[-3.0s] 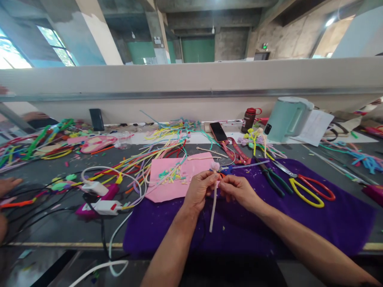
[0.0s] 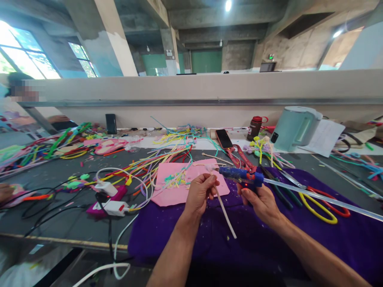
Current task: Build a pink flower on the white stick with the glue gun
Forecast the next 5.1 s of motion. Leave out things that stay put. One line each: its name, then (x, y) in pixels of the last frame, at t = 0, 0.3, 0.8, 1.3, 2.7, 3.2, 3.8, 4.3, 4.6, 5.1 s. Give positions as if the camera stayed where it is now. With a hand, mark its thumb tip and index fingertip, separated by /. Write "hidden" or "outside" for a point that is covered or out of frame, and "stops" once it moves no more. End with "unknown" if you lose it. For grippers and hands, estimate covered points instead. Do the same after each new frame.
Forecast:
white stick with pink flower: (220, 201) (220, 201) (220, 201) (219, 201) (219, 202) (220, 205) (219, 214) (215, 213) stops
blue glue gun: (242, 175) (244, 175) (242, 176) (243, 176) (241, 179) (249, 172) (234, 178) (225, 181) stops
left hand: (216, 177)/(215, 181) (217, 178)/(216, 181) (216, 177)/(215, 181) (216, 176)/(215, 181) (215, 176)/(216, 181) (216, 177)/(216, 183) (225, 187)/(229, 194) (218, 189)/(225, 193) (216, 189)/(222, 195) (216, 187)/(220, 194)
right hand: (244, 191)/(241, 192) (244, 190)/(243, 195) (242, 191)/(245, 199) (243, 192)/(245, 200) (242, 193)/(246, 202) (246, 185)/(243, 190) unknown

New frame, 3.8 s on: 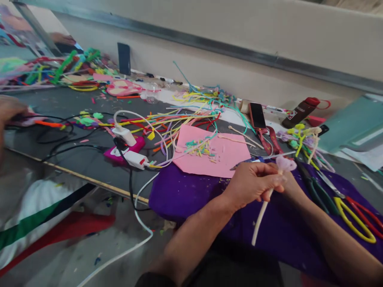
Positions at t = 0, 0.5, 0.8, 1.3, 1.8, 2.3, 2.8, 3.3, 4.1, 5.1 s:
white stick with pink flower: (266, 203) (264, 201) (262, 200) (258, 201) (261, 201) (271, 203) (282, 205) (287, 197) (286, 200) (282, 207)
blue glue gun: (265, 162) (250, 162) stops
small pink petal piece: hidden (217, 157) (217, 156) (215, 153) (249, 145) (292, 169) (292, 173) (305, 169) (301, 173) (295, 178)
left hand: (289, 177)/(283, 184) (282, 177)/(281, 183) (279, 176)/(276, 183) (273, 172)/(271, 180) (267, 167)/(265, 176) (274, 169)/(270, 176) (286, 176)/(278, 180) (296, 172)/(285, 174) (292, 172)/(282, 177) (288, 175)/(280, 179)

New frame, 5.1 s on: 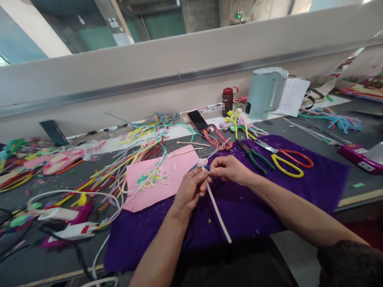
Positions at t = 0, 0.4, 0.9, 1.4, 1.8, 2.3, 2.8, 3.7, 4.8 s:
white stick with pink flower: (214, 201) (212, 206) (214, 204) (213, 204) (207, 208) (201, 213) (199, 215) (194, 212) (193, 209)
small pink petal piece: (209, 173) (210, 173) (209, 172) (209, 173) (215, 163) (216, 168) (215, 171) (215, 172) hidden
left hand: (208, 171)/(209, 176) (209, 173)/(209, 177) (207, 171)/(209, 175) (207, 172)/(209, 176) (209, 173)/(212, 177) (213, 177)/(216, 184) (215, 180)/(217, 187) (216, 181)/(218, 187) (212, 177)/(217, 184)
right hand: (211, 172)/(214, 174) (213, 173)/(212, 176) (213, 170)/(215, 174) (212, 173)/(210, 170) (220, 161)/(219, 163) (219, 166)/(220, 168) (218, 172)/(220, 174) (219, 174)/(219, 176) (227, 150)/(220, 150)

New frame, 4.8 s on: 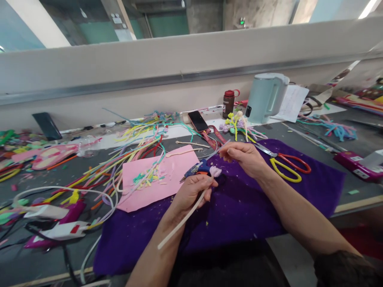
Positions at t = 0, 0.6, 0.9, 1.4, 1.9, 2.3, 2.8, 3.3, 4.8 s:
white stick with pink flower: (192, 210) (195, 205) (194, 202) (199, 200) (200, 210) (200, 211) (200, 214) (175, 223) (167, 230)
left hand: (212, 179)/(217, 186) (210, 177)/(215, 185) (203, 172)/(209, 178) (201, 172)/(203, 173) (200, 173)/(204, 175) (201, 173)/(206, 176) (198, 181)/(207, 182) (175, 186)/(183, 189) (166, 190)/(178, 192)
right hand: (229, 152)/(222, 152) (222, 157)/(217, 155) (220, 160)/(216, 158) (216, 164)/(212, 162) (215, 167)/(210, 168) (213, 171)/(208, 172) (211, 173)/(212, 169) (179, 176)/(181, 175) (159, 173)/(158, 169)

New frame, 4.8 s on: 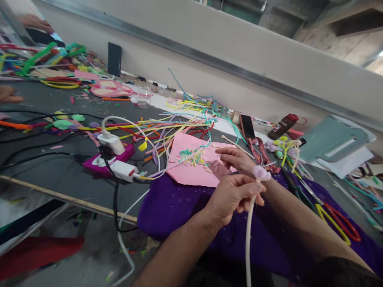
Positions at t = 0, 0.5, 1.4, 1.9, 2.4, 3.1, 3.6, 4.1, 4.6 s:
white stick with pink flower: (249, 224) (250, 224) (249, 226) (248, 225) (246, 226) (247, 225) (247, 217) (255, 221) (258, 219)
left hand: (262, 184)/(263, 191) (262, 186)/(264, 192) (263, 187)/(264, 192) (261, 185)/(262, 190) (258, 184)/(260, 191) (261, 185)/(262, 191) (249, 173)/(250, 180) (257, 180)/(255, 186) (261, 183)/(256, 189)
right hand: (222, 158)/(217, 153) (225, 161)/(221, 155) (222, 159)/(218, 159) (207, 157)/(203, 158) (196, 160)/(196, 161) (217, 155)/(217, 157) (244, 159)/(242, 159) (264, 180)/(259, 181) (269, 181)/(264, 182)

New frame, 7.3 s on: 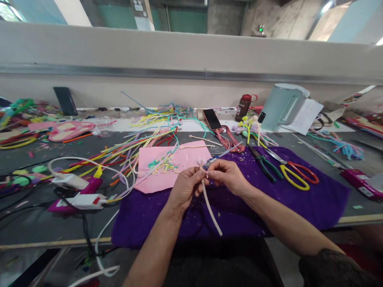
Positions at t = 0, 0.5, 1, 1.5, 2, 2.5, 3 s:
white stick with pink flower: (206, 200) (207, 202) (201, 194) (198, 200) (196, 204) (201, 193) (201, 191)
blue glue gun: (210, 163) (210, 163) (214, 163) (216, 164) (229, 144) (226, 158) (223, 161)
left hand: (206, 171)/(206, 177) (209, 175)/(207, 180) (197, 166)/(198, 172) (194, 170)/(194, 173) (187, 171)/(189, 174) (192, 166)/(193, 173) (193, 166)/(194, 173)
right hand: (210, 175)/(211, 175) (212, 177)/(212, 178) (224, 164)/(223, 161) (224, 171)/(225, 169) (235, 155)/(229, 153) (226, 173)/(222, 169) (225, 175)/(220, 172)

